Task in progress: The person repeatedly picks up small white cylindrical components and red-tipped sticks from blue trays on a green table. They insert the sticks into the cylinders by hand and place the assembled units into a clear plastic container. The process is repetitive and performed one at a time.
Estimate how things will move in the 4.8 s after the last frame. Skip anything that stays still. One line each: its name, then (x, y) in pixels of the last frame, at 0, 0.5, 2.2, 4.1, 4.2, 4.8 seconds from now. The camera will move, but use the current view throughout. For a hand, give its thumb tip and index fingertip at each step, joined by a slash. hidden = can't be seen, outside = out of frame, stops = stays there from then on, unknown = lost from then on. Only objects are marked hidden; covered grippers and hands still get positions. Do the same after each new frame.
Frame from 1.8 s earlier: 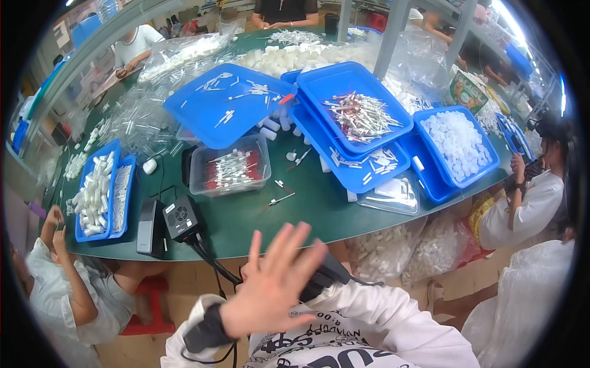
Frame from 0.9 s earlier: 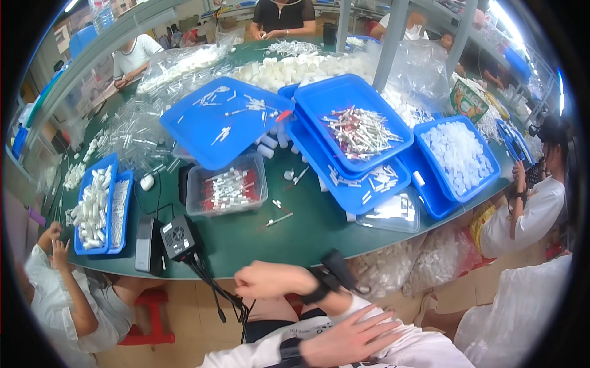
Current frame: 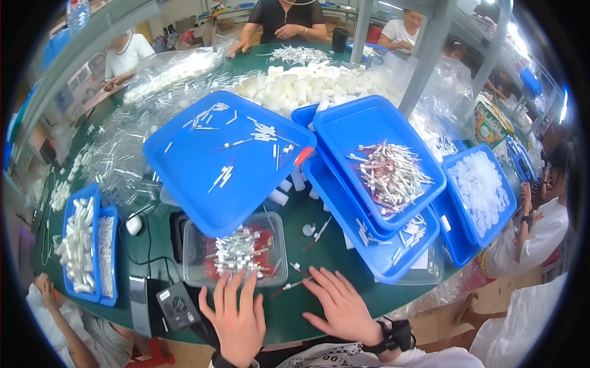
clear plastic container: (234, 250) (249, 273) (289, 274) stops
red-tipped white stick: hidden hidden hidden (330, 322) (333, 324) (333, 345)
left hand: (256, 303)/(250, 280) (256, 311)/(272, 293) unknown
right hand: (307, 315)/(308, 281) (313, 304)/(312, 278) (250, 267)/(249, 266) (401, 233)/(400, 228) (403, 233)/(403, 227) (373, 344)/(367, 334)

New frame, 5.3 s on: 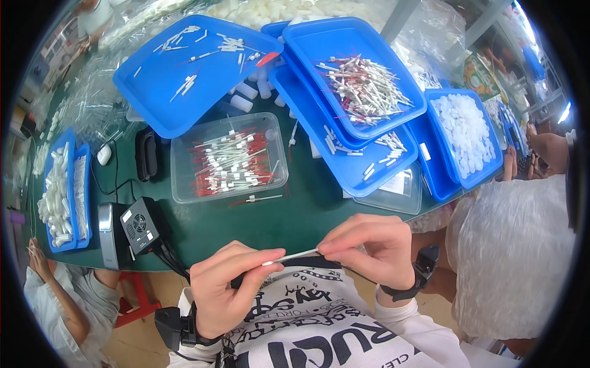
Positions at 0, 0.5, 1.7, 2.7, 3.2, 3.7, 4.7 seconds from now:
red-tipped white stick: (284, 259) (293, 258) (361, 101) hidden hidden hidden hidden
red-tipped white stick: hidden hidden hidden (214, 145) (205, 151) (199, 176) (268, 234)
small white tube: hidden hidden hidden (365, 161) (337, 152) (288, 175) (286, 234)
left hand: (268, 265)/(276, 248) (276, 261)/(281, 248) (235, 180)/(235, 158) (227, 146)/(225, 138) (211, 154)/(206, 130) (211, 176)/(208, 157) (252, 237)/(250, 213)
right hand: (330, 255)/(324, 246) (315, 254)/(307, 239) (362, 106)/(362, 99) (366, 163)/(368, 158) (341, 161)/(340, 148) (296, 184)/(294, 168) (297, 240)/(289, 229)

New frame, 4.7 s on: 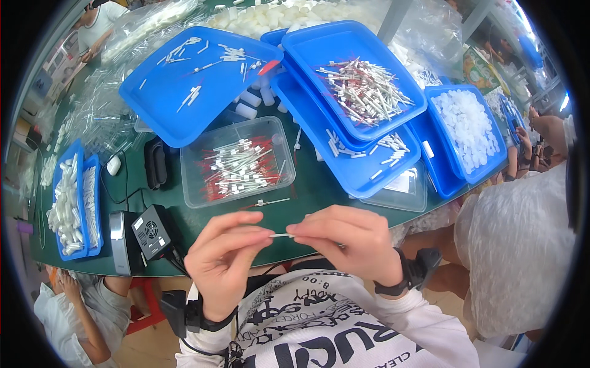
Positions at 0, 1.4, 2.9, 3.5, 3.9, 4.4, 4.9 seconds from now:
red-tipped white stick: hidden hidden (251, 209) (267, 229) (257, 239) (264, 244) (275, 257)
small white tube: hidden hidden (308, 224) (286, 234) (317, 223) (302, 242) (285, 255)
left hand: (260, 239)/(257, 216) (246, 169)/(247, 157) (223, 222)/(221, 199) (271, 236)/(275, 215) (232, 238)/(228, 237) (240, 243)/(235, 240) (265, 259)/(265, 255)
right hand: (304, 241)/(295, 230) (375, 118)/(377, 110) (315, 218)/(314, 207) (291, 227)/(277, 237) (316, 228)/(310, 217) (304, 243)/(295, 228) (289, 259)/(284, 245)

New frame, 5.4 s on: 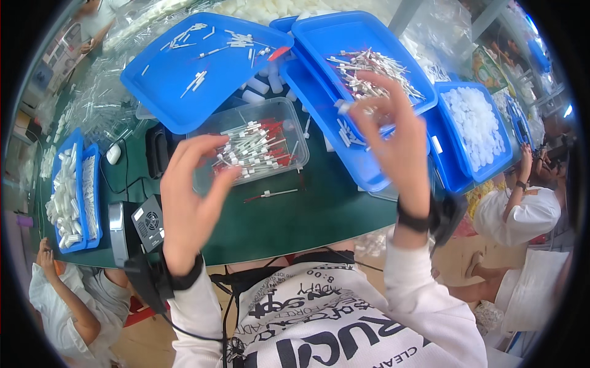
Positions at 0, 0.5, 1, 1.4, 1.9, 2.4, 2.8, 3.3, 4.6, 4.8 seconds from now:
red-tipped white stick: hidden hidden (178, 148) (229, 193) (263, 224) (267, 221) (282, 229) (285, 235) (294, 259) (299, 261)
small white tube: hidden hidden hidden (380, 157) (317, 222) (309, 241) (323, 227) (321, 232) (305, 257) (322, 220)
left hand: (241, 176)/(228, 143) (247, 144)/(246, 139) (182, 140)/(184, 133) (230, 191)/(233, 172) (259, 232)/(251, 199) (246, 217)/(237, 184) (258, 228)/(256, 194) (274, 235)/(261, 195) (293, 258)/(294, 247) (299, 259)/(300, 248)
right hand: (355, 115)/(359, 86) (399, 106)/(393, 87) (397, 151)/(393, 138) (386, 160)/(385, 155) (320, 226)/(312, 210) (304, 247)/(298, 232) (323, 234)/(319, 219) (322, 236)/(318, 223) (311, 262)/(315, 249) (309, 270)/(312, 250)

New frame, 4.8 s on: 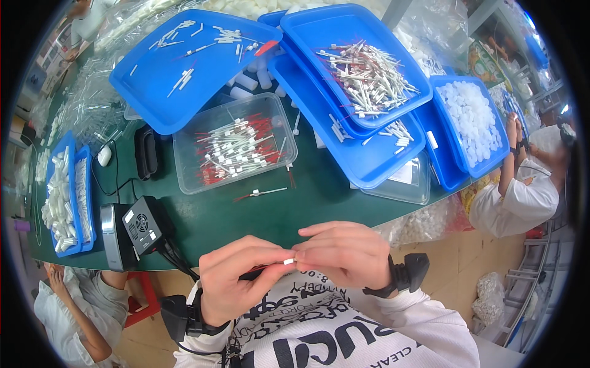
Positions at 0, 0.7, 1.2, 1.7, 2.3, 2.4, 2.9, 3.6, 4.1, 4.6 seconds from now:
red-tipped white stick: (289, 261) (344, 106) (328, 106) (328, 106) (319, 113) (323, 118) (378, 62) hidden hidden hidden
red-tipped white stick: (262, 192) (262, 192) (263, 201) (260, 217) (242, 215) (230, 218) (247, 221) (255, 234) (267, 237) (265, 244)
small white tube: (312, 220) (355, 109) (337, 102) (337, 102) hidden hidden hidden hidden hidden hidden
left hand: (287, 261)/(287, 250) (254, 208)/(254, 185) (257, 215)/(254, 202) (264, 221)/(270, 211) (251, 222)/(260, 198) (241, 224)/(249, 201) (243, 223)/(248, 191) (235, 235)/(228, 218) (255, 239)/(243, 227) (259, 247)/(252, 234)
right hand: (298, 272)/(299, 252) (356, 121)/(357, 114) (382, 144)/(382, 137) (368, 151)/(368, 147) (321, 125)/(322, 122) (322, 120)/(323, 117) (366, 63)/(368, 58) (298, 241)/(288, 225) (303, 236)/(292, 223) (297, 246)/(295, 236)

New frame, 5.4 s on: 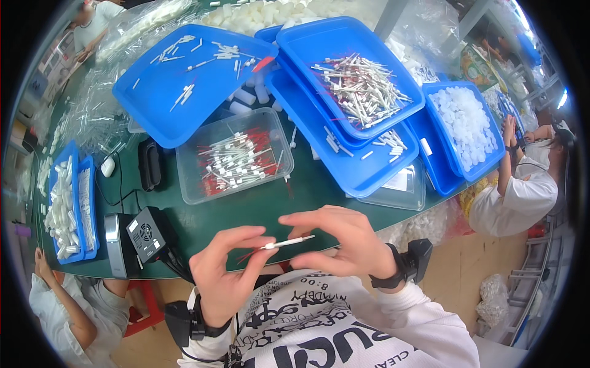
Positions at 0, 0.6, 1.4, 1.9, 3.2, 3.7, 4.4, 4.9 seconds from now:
red-tipped white stick: hidden hidden hidden (243, 187) (261, 250) (261, 238) hidden hidden
small white tube: hidden hidden hidden (328, 190) (274, 247) (275, 237) hidden hidden
left hand: (273, 250)/(266, 226) (229, 186)/(229, 174) (188, 151)/(189, 143) (237, 197)/(246, 186) (261, 251)/(249, 231) (261, 242)/(252, 221) (238, 185)/(239, 179) (231, 175)/(231, 166)
right hand: (291, 254)/(286, 227) (370, 72)/(373, 66) (359, 154)/(356, 153) (330, 195)/(324, 173) (273, 249)/(279, 239) (285, 244)/(286, 229) (355, 97)/(365, 90) (340, 138)/(339, 133)

